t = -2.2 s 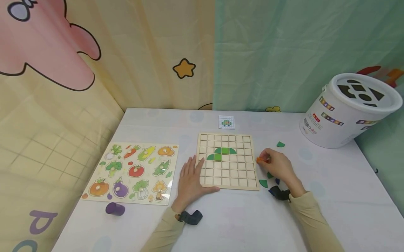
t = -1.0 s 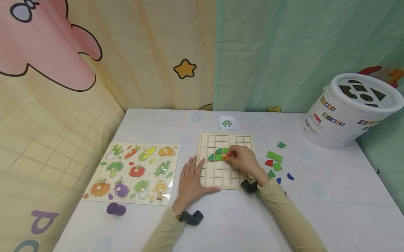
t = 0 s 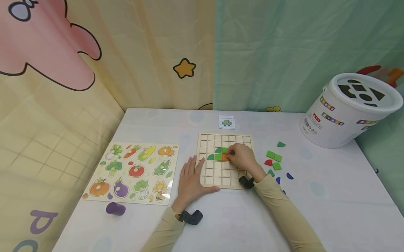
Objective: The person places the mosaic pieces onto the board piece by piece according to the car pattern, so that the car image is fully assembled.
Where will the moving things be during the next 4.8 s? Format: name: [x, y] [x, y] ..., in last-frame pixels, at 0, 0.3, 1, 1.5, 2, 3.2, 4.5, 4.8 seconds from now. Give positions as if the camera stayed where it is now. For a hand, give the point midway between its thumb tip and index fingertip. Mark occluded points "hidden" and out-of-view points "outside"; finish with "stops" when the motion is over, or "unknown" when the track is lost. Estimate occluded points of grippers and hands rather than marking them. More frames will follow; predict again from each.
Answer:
red quarter-circle tile: [268, 162] [268, 162] [268, 162] [268, 162] [268, 162] [267, 160] [235, 158] [233, 158]
right hand: [225, 157] [226, 158] [258, 160] [269, 164] [269, 164] [267, 162] [235, 160] [233, 159]

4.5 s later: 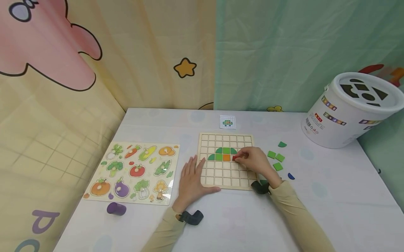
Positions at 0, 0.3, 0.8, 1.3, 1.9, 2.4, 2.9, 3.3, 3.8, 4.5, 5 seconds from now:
right hand: [235, 160] [233, 159] [234, 159] [234, 159] [238, 160] [273, 148] [282, 145] [277, 146] stops

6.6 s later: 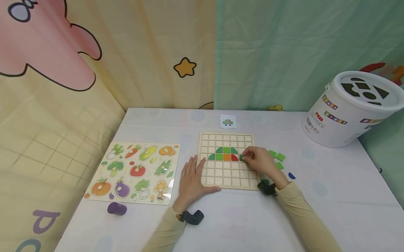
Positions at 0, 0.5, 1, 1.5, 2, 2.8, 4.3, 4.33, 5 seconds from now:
dark green quarter-circle tile: [265, 183] [265, 183] [265, 183] [265, 183] [265, 183] [265, 183] [265, 181] [265, 181] [261, 172]
right hand: [242, 159] [243, 158] [244, 160] [258, 158] [272, 167] [273, 176] [266, 184] [266, 184] [260, 176]

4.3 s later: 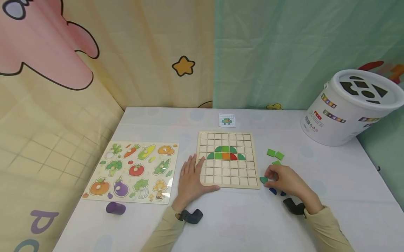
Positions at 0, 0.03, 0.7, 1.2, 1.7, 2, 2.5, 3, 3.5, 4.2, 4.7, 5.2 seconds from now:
dark green quarter-circle tile: [264, 180] [264, 180] [260, 171] [235, 165] [213, 162] stops
right hand: [265, 183] [265, 183] [259, 175] [235, 168] [214, 164] [210, 162] [210, 162] [210, 163] [212, 163] [246, 155] [269, 153] [271, 155]

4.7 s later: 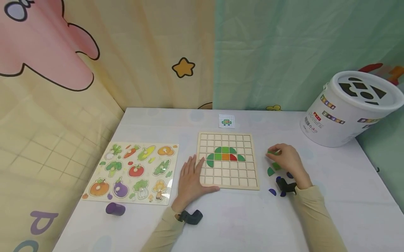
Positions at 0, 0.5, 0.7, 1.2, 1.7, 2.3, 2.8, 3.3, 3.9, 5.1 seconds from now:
light green square tile: [271, 153] [270, 154] [270, 154] [271, 155] [272, 156] [244, 159] [221, 162] [217, 163] stops
right hand: [268, 154] [270, 155] [270, 155] [270, 156] [270, 157] [244, 160] [221, 163] [217, 163] [218, 163] [243, 160]

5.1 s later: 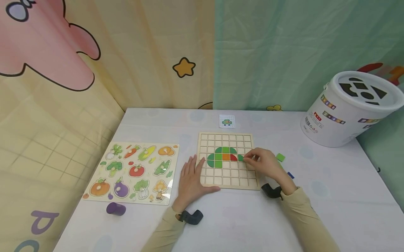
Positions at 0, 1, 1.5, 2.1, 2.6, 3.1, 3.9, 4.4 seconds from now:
light green square tile: [280, 157] [280, 157] [279, 157] [278, 157] [275, 153] [244, 159] [226, 163] [226, 164]
right hand: [244, 161] [279, 158] [280, 158] [280, 158] [275, 155] [245, 161] [226, 164] [226, 164]

